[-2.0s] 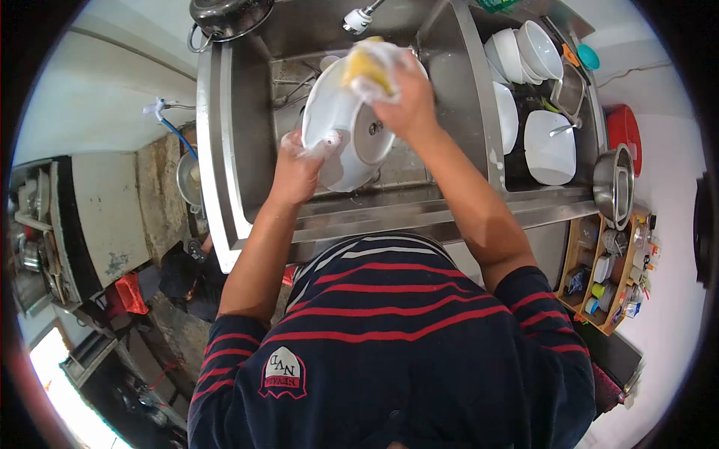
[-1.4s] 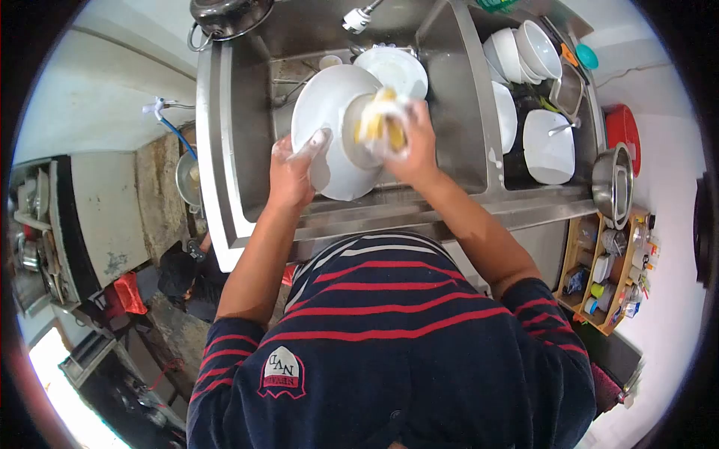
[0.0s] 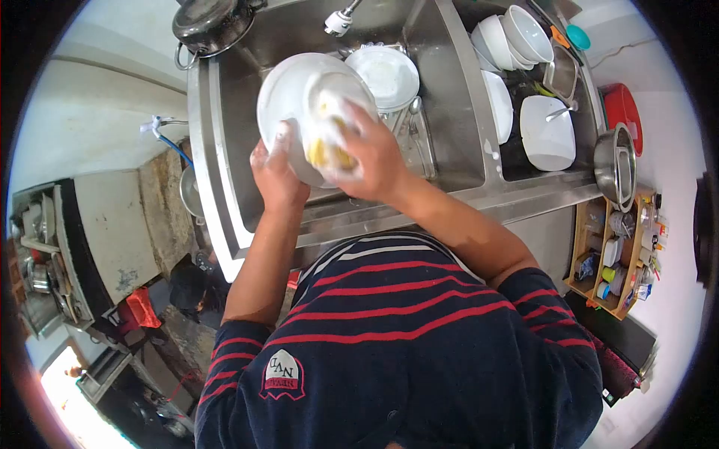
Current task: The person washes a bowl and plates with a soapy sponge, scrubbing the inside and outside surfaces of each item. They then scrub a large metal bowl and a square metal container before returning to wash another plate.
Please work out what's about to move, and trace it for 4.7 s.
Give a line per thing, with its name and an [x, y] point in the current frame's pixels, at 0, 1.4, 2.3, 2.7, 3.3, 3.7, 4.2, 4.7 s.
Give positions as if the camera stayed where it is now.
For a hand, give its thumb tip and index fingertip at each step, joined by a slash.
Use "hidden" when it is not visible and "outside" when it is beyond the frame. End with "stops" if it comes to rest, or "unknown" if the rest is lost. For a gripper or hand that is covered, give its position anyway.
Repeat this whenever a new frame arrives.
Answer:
white round bowl: [311, 112] [317, 120] [324, 135] [324, 132] [291, 115] [302, 120] [318, 113] [371, 81]
yellow soapy sponge: [328, 146] [286, 143] [322, 153] [302, 127] [363, 126] [318, 166] [415, 101] [431, 91]
left hand: [287, 123]/[293, 115] [250, 121]/[284, 113] [276, 128]/[285, 125] [315, 151]/[318, 148] [289, 145]/[274, 125] [271, 128]/[271, 120] [290, 105]/[293, 103] [363, 106]/[364, 105]
right hand: [333, 158]/[333, 118] [294, 156]/[281, 121] [330, 159]/[327, 123] [313, 137]/[304, 99] [360, 122]/[360, 109] [332, 177]/[322, 142] [413, 94]/[413, 86] [437, 84]/[435, 75]

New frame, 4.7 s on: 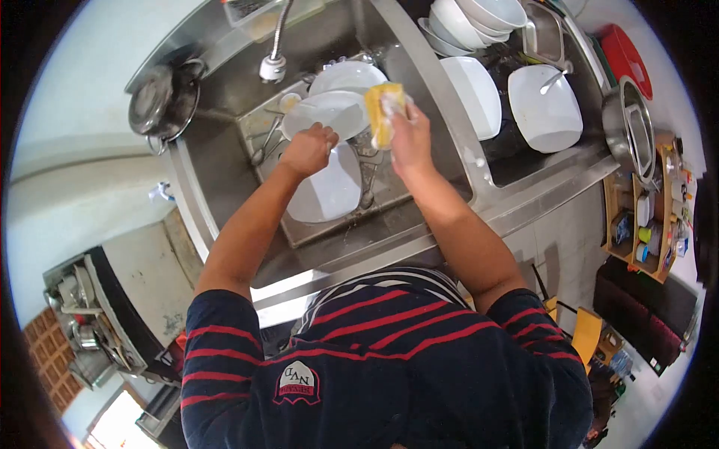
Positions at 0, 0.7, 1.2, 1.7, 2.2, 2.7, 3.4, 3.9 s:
white round bowl: [326, 116] [363, 85] stops
yellow soapy sponge: [383, 113] [364, 117] [355, 191] hidden hidden hidden hidden [342, 164]
white square plate: [545, 108] [545, 108] [545, 108] [543, 109] [556, 107] [562, 107] [400, 137] [292, 173]
left hand: [328, 142]/[329, 141] [326, 115]/[327, 109] [511, 83]/[503, 75] [500, 93]/[488, 93] [521, 82]/[518, 85] [545, 88]/[543, 91] [281, 179]/[289, 156] [252, 178]/[268, 172]
right hand: [387, 104]/[384, 92] [371, 113]/[366, 106] [341, 174]/[336, 169] [380, 158]/[352, 142] [379, 174]/[357, 156] [363, 185]/[345, 168] [365, 177]/[349, 167] [344, 174]/[339, 149]

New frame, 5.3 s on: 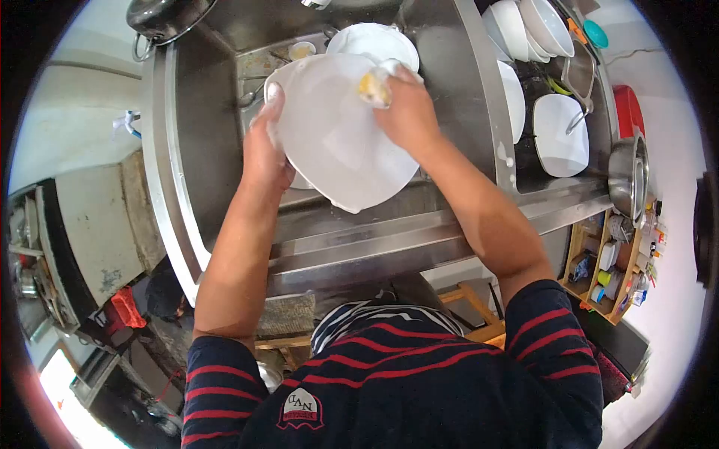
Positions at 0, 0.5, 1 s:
yellow soapy sponge: [374, 89] [368, 78] [342, 115]
white square plate: [344, 130] [328, 117] [300, 100]
left hand: [280, 83]/[303, 86] [266, 82]/[288, 80] [233, 80]/[253, 77]
right hand: [374, 103]/[374, 77] [364, 91]/[365, 62] [347, 133]/[335, 101]

